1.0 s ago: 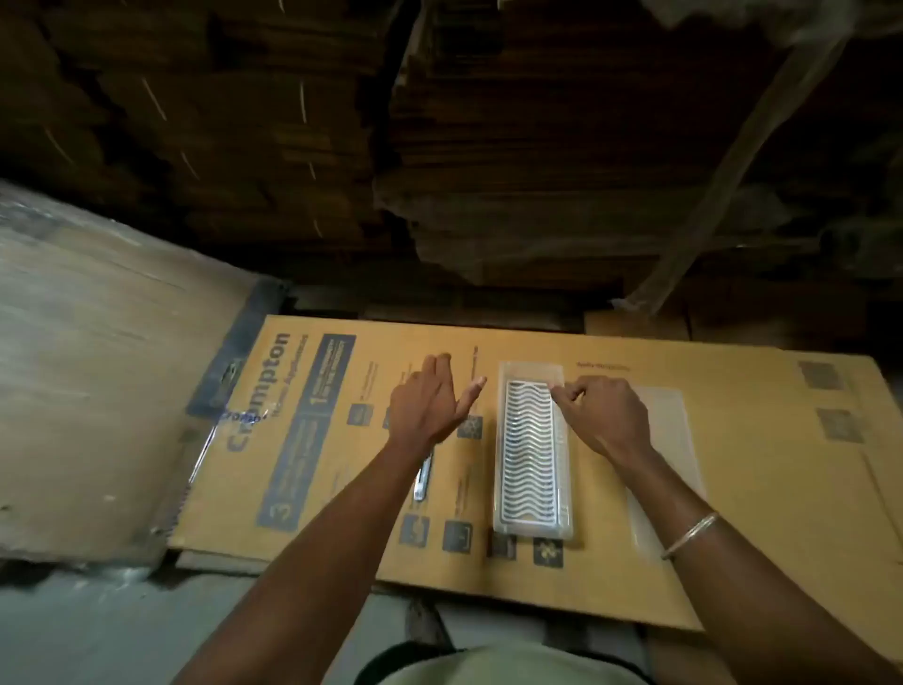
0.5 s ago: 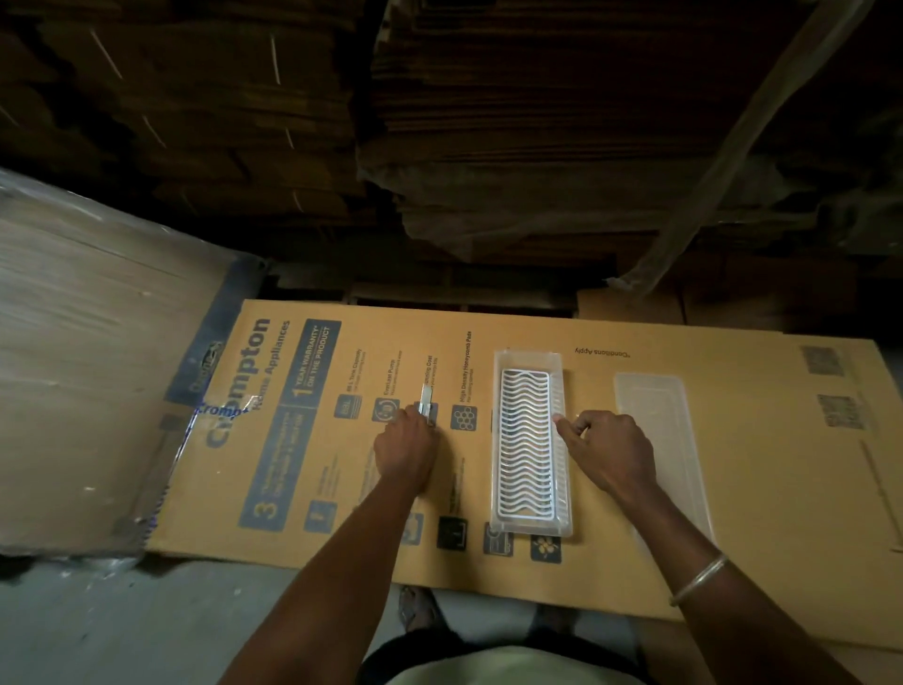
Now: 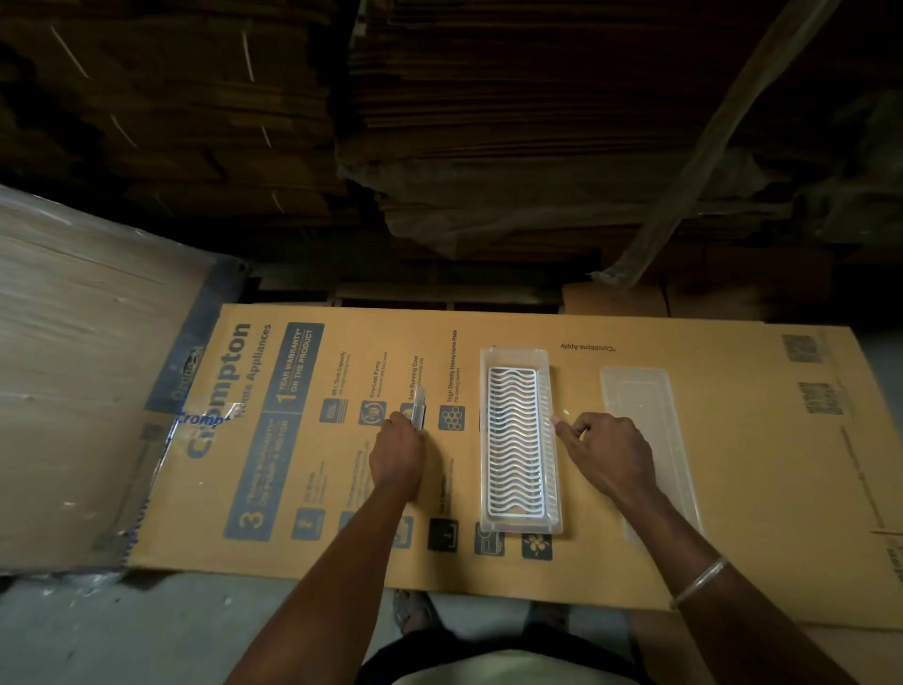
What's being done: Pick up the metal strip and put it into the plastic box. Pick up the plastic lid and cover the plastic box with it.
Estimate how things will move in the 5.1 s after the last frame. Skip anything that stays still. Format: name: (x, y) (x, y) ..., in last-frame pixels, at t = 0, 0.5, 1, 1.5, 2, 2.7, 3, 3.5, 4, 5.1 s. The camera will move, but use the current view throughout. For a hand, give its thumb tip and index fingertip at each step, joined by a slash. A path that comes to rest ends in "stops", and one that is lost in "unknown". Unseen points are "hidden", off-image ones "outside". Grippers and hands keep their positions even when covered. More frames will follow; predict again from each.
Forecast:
metal strip: (419, 427) (444, 421) (488, 409) (499, 410) (528, 431) (516, 424) (518, 425) (518, 439) stops
clear plastic lid: (649, 452) (649, 452) (649, 452) (649, 452) (649, 452) (649, 452) (649, 452) (640, 448) (544, 421) (522, 441)
left hand: (420, 432)/(404, 429) (448, 405)/(444, 414) (488, 403)/(486, 385) (503, 420)/(495, 380) (526, 424)/(526, 428) (507, 424)/(509, 416) (505, 415)/(508, 411) (481, 420)/(470, 411) (474, 440)/(475, 427) (493, 527)/(478, 451)
right hand: (557, 417)/(571, 436) (571, 410)/(585, 432) (564, 395)/(578, 418) (570, 399)/(580, 431) (591, 420)/(599, 451) (626, 449)/(634, 492) (622, 474)/(656, 464) (600, 467)/(663, 436) (508, 450)/(558, 397) (538, 449)/(554, 434)

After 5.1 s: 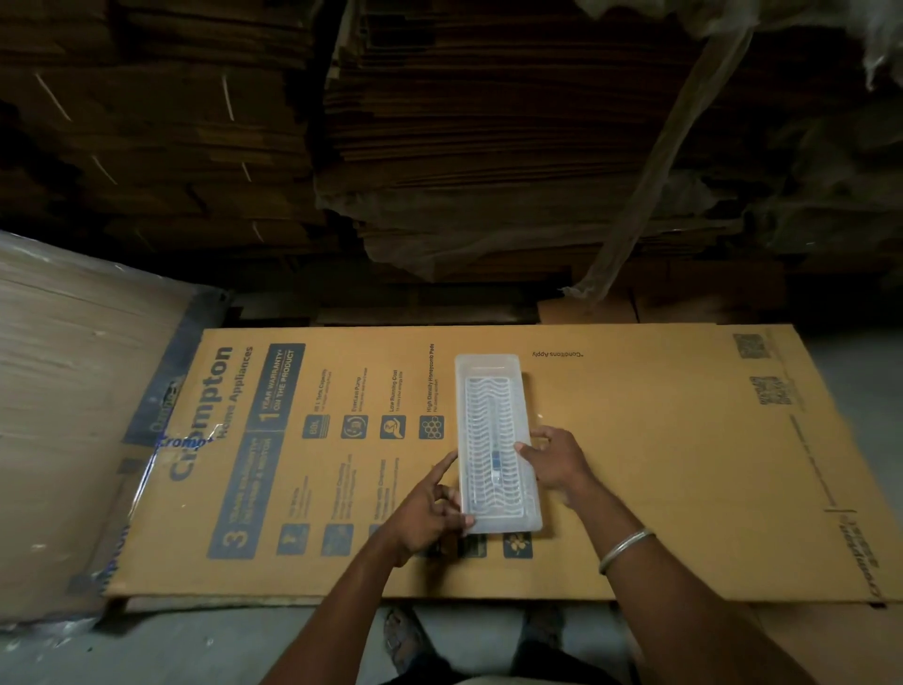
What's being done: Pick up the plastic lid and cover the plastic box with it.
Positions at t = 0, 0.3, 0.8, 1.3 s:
left hand: (472, 526)/(456, 455) (464, 405)/(455, 400) (462, 357)/(454, 368) (462, 364)/(452, 371)

